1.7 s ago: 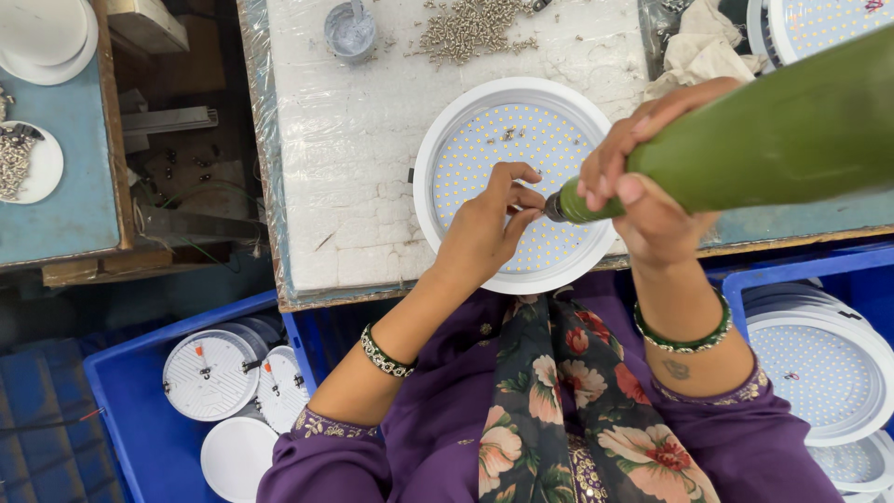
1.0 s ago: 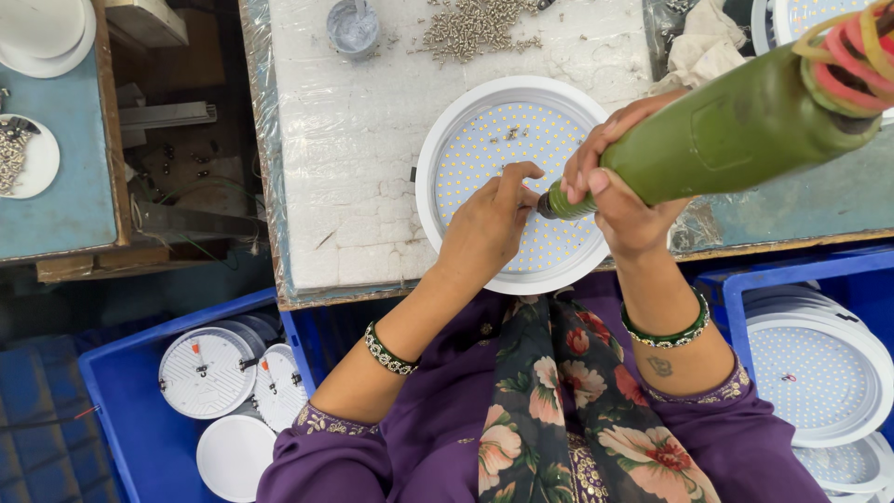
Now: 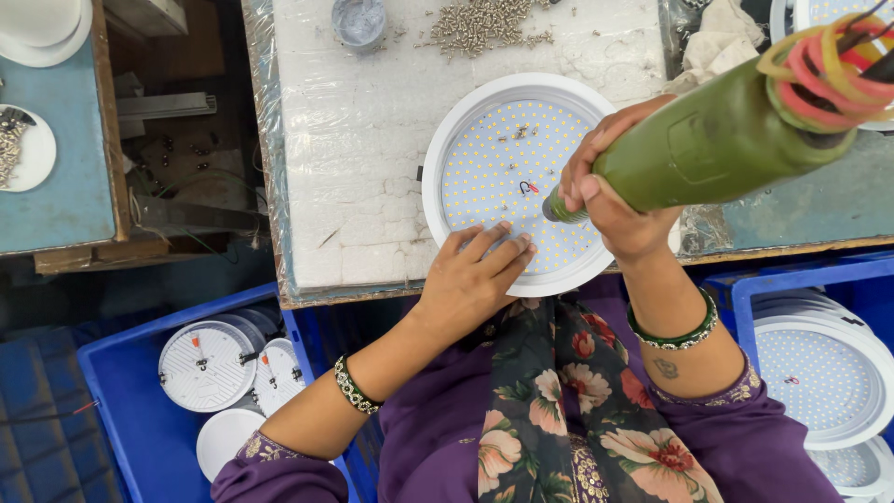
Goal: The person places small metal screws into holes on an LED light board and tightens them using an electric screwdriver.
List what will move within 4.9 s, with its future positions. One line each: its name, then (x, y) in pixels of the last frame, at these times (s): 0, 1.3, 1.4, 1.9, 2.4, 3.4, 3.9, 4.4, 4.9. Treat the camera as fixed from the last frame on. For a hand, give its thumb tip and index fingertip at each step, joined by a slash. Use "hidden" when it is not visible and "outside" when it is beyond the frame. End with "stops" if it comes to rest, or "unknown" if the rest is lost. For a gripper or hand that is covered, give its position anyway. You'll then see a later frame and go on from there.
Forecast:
green electric screwdriver: (710, 140) (827, 144) (825, 140) (842, 139) (838, 206) (791, 244) (780, 260) (774, 247) (767, 236)
small metal screw: hidden hidden hidden (522, 138) (576, 235) (574, 244) stops
left hand: (527, 296)/(530, 246) (494, 148)/(493, 137) (493, 149)/(496, 137) (510, 132)/(510, 131) (568, 233)/(563, 206) (570, 243)/(582, 207) (566, 250)/(585, 214) (541, 287)/(555, 258) (542, 289)/(554, 255)
right hand: (580, 170)/(609, 140) (687, 187)/(723, 139) (687, 186)/(721, 137) (701, 183)/(735, 139) (708, 233)/(743, 169) (674, 259)/(707, 207) (659, 267)/(691, 223) (647, 257)/(682, 217) (638, 246)/(674, 207)

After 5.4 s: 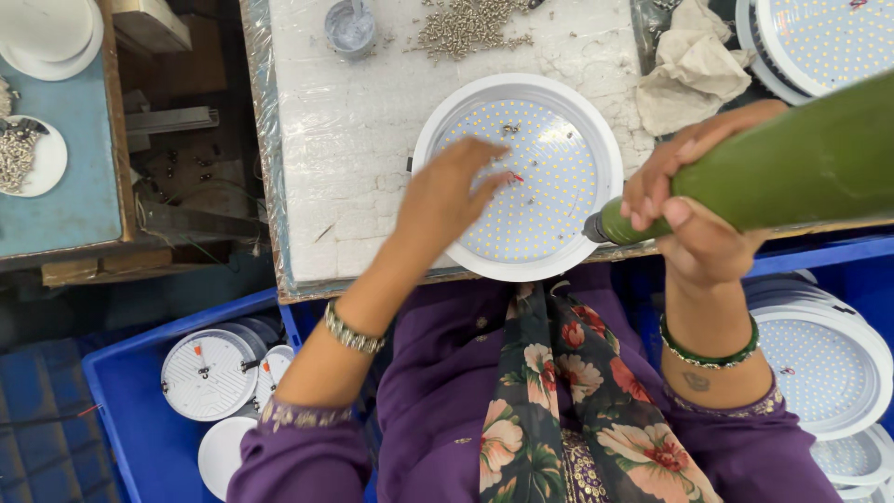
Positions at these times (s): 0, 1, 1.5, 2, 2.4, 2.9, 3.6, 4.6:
green electric screwdriver: (761, 170) (749, 75) (712, 35) (690, 45) (693, 57) (683, 59) outside outside
small metal screw: hidden (490, 152) (498, 169) (519, 185) (520, 183) (511, 175) (477, 121) hidden
left hand: (511, 182)/(505, 156) (477, 150)/(483, 141) (488, 171)/(498, 158) (508, 186)/(506, 148) (507, 184)/(503, 145) (500, 174)/(499, 136) (469, 128)/(476, 85) (453, 109)/(455, 79)
right hand: (670, 195)/(702, 149) (644, 123)/(672, 75) (609, 92)/(630, 46) (590, 95)/(614, 46) (603, 101)/(629, 53) (599, 104)/(619, 56) (520, 26)/outside (482, 7)/outside

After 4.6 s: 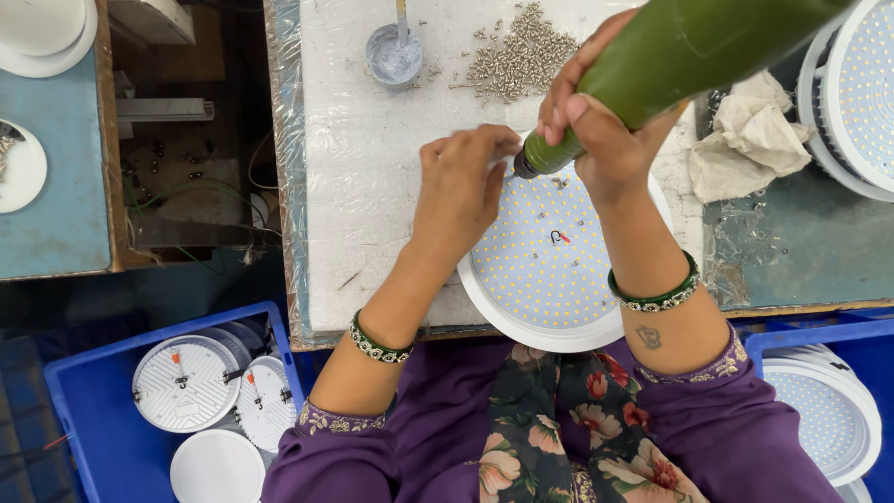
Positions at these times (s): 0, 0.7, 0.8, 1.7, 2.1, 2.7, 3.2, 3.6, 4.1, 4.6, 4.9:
green electric screwdriver: (664, 59) (651, 61) (648, 62) outside outside (886, 250) (847, 258) (729, 206) (683, 192) (636, 184) (618, 179)
round white LED light with board: (562, 240) (565, 244) (567, 244) (582, 244) (577, 235) (577, 235) (577, 235) (577, 235) (577, 235) (577, 235) (578, 221)
small metal screw: hidden hidden hidden hidden hidden (577, 268) (572, 267) (506, 248) hidden hidden hidden
left hand: (500, 165)/(509, 138) (500, 176)/(488, 160) (500, 176)/(488, 160) (543, 162)/(546, 135) (557, 158)/(563, 151) (570, 271)/(562, 236) (567, 266)/(559, 229) (502, 249)/(496, 217) (477, 255)/(488, 222) (474, 240)/(466, 212) (485, 205)/(467, 190)
right hand: (571, 95)/(596, 54) (571, 96)/(586, 64) (567, 99)/(582, 70) (803, 203)/(841, 151) (802, 261)/(834, 213) (763, 277)/(788, 214) (747, 280)/(778, 214) (577, 240)/(615, 194) (548, 231)/(577, 193) (521, 225)/(542, 197) (507, 209)/(526, 193)

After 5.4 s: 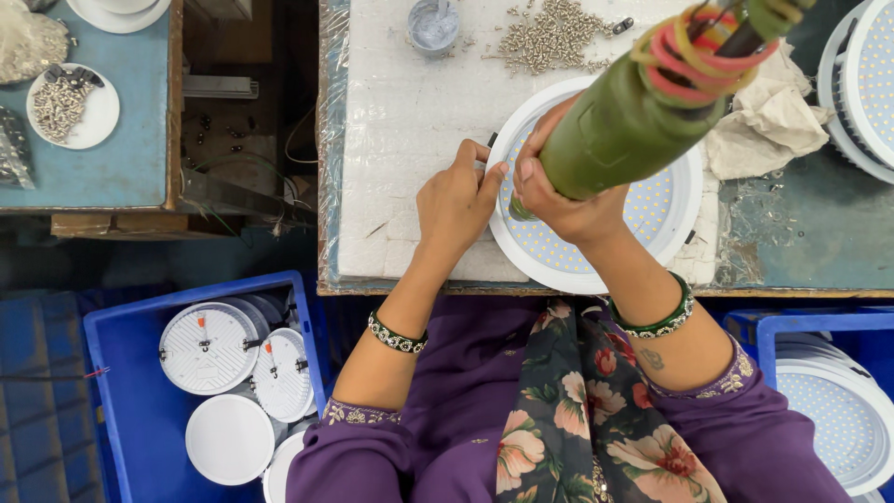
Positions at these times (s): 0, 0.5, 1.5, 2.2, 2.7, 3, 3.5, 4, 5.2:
green electric screwdriver: (622, 129) (603, 144) outside outside outside outside outside outside outside
round white LED light with board: (594, 184) (594, 184) (615, 193) stops
left hand: (504, 164)/(485, 163) (500, 163)/(484, 161) (580, 177)/(578, 175) (573, 190)/(576, 185) (569, 168)/(572, 167) (565, 167)/(565, 167) (572, 166)/(581, 158) (585, 126)/(593, 123) (584, 156)/(589, 154)
right hand: (518, 158)/(539, 142) (510, 174)/(527, 161) (855, 245)/outside (827, 254)/(863, 246) (816, 259)/(852, 245) (820, 262)/(856, 245) (812, 254)/(851, 239) (821, 252)/(862, 234) (800, 245)/(843, 224)

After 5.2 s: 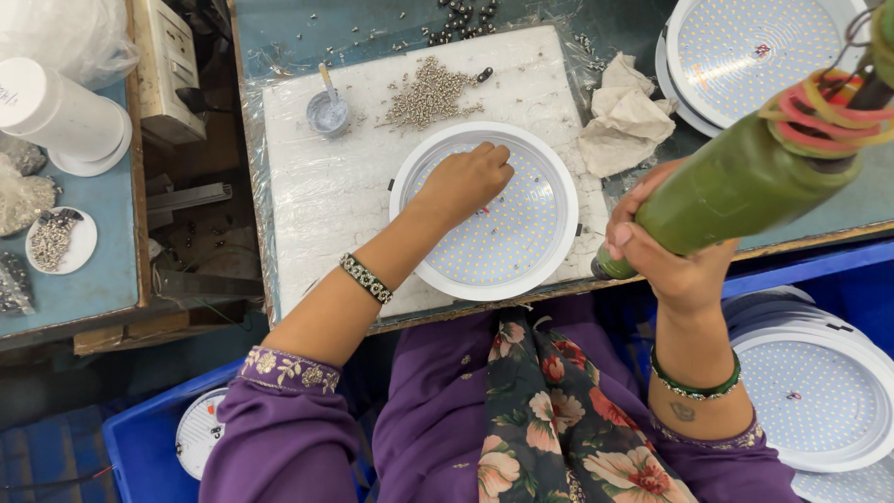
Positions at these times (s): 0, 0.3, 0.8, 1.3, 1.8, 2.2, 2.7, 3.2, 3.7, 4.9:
green electric screwdriver: (733, 189) (727, 182) (726, 143) (659, 80) (638, 80) (617, 94) (608, 133) (595, 153) (542, 127) (547, 141)
left hand: (491, 182)/(494, 180) (497, 174)/(505, 169) (500, 101)/(498, 102) (486, 134)/(481, 139) (492, 140)/(480, 137) stops
right hand: (618, 223)/(646, 199) (619, 218)/(646, 196) (610, 167)/(642, 141) (590, 103)/(615, 75) (583, 99)/(605, 74) (576, 120)/(594, 86) (585, 145)/(601, 106) (586, 170)/(593, 122) (544, 157)/(529, 111) (551, 150)/(555, 100)

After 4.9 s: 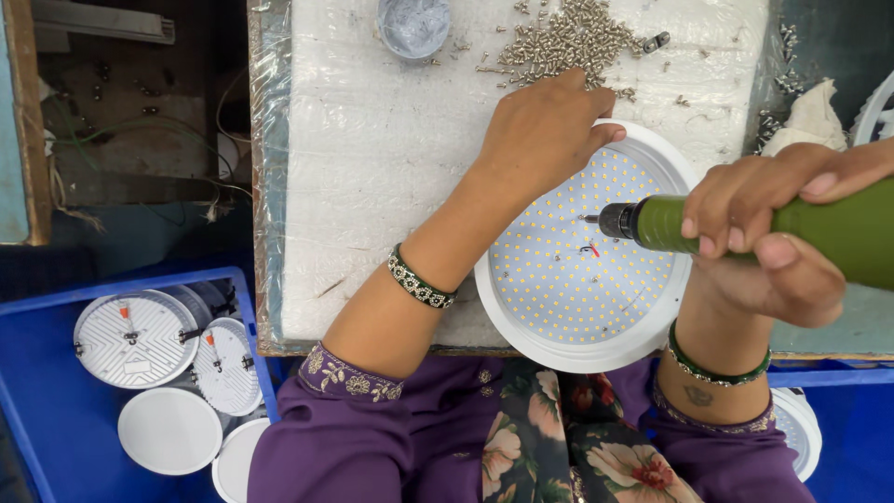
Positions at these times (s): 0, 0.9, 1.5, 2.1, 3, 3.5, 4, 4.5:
green electric screwdriver: (775, 232) (760, 219) (768, 236) (835, 261) (804, 337) (794, 318) (751, 334) (815, 419)
right hand: (775, 249)/(828, 183) (774, 193)/(809, 164) (698, 190)/(754, 172) (794, 238)/(873, 201) (772, 310)/(829, 296) (774, 296)/(824, 278) (727, 328)/(780, 315) (788, 412)/(869, 398)

